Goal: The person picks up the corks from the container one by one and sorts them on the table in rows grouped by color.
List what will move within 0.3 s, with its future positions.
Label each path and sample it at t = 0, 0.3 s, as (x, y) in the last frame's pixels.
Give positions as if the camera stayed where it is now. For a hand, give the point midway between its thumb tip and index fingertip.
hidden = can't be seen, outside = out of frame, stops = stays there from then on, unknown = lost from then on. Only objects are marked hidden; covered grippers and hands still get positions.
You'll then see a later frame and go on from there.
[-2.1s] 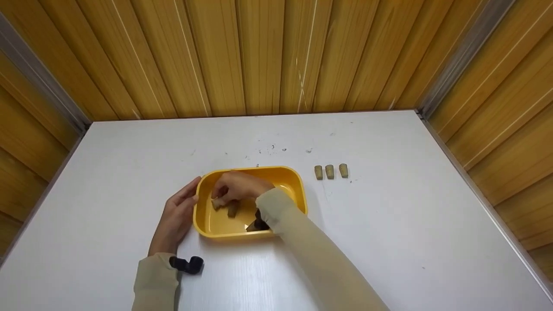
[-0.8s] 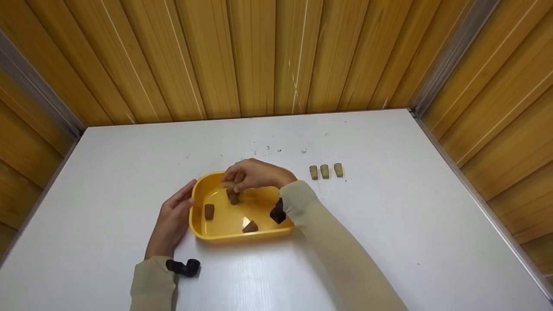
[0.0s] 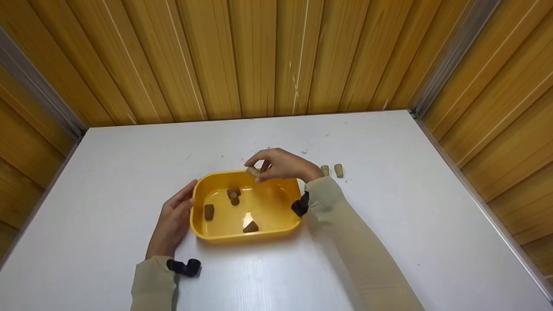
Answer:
light tan cork: (253, 172) (263, 167)

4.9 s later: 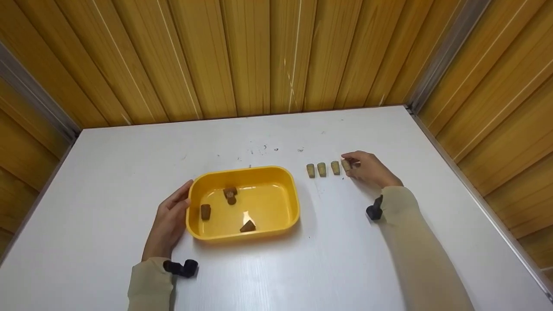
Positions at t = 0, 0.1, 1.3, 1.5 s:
right hand: (350, 168) (349, 168) (337, 154) (329, 153)

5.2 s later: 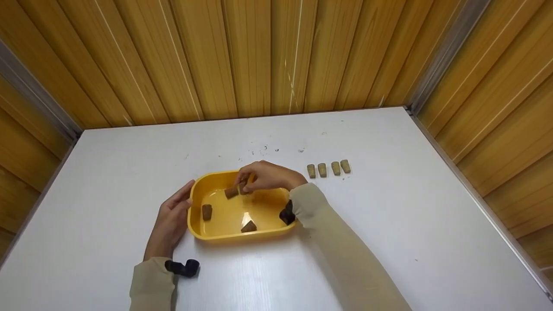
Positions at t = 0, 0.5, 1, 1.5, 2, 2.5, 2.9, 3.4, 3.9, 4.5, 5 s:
dark brown cork: (245, 188) (252, 180) (268, 172) (287, 167) (302, 173) (314, 181) (317, 183) stops
right hand: (245, 192) (249, 183) (269, 175) (289, 173) (305, 178) (317, 183) (320, 188) stops

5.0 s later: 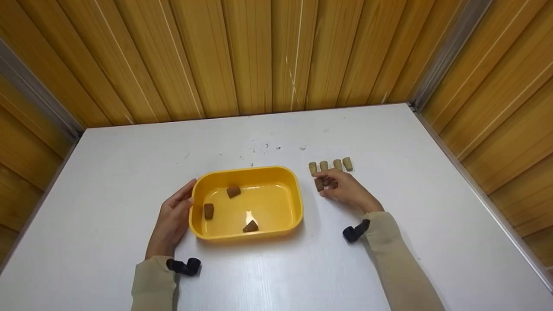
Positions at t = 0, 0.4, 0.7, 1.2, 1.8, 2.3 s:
right hand: (322, 187) (323, 187) (323, 187) (322, 187) (322, 175) (304, 164)

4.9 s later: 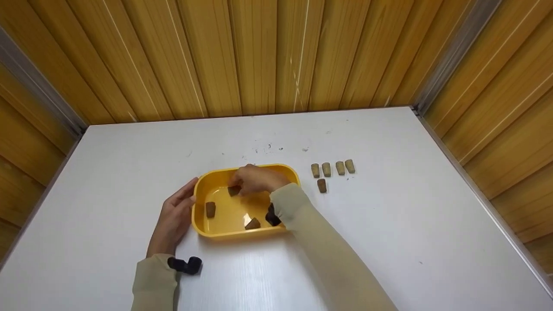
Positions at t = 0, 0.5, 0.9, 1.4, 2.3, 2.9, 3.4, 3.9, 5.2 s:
dark brown cork: (234, 190) (236, 193) (238, 195) (240, 198) (247, 185) (261, 172) (281, 166) (303, 169) (333, 182)
right hand: (240, 198) (239, 200) (243, 203) (245, 203) (251, 190) (265, 177) (285, 170) (307, 174) (335, 185)

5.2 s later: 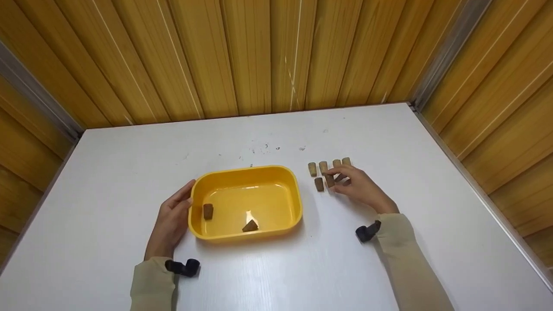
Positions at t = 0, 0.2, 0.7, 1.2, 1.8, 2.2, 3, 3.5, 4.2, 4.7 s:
right hand: (333, 184) (335, 185) (335, 184) (334, 184) (336, 184) (334, 178) (303, 169) (275, 187) (252, 211) (253, 225)

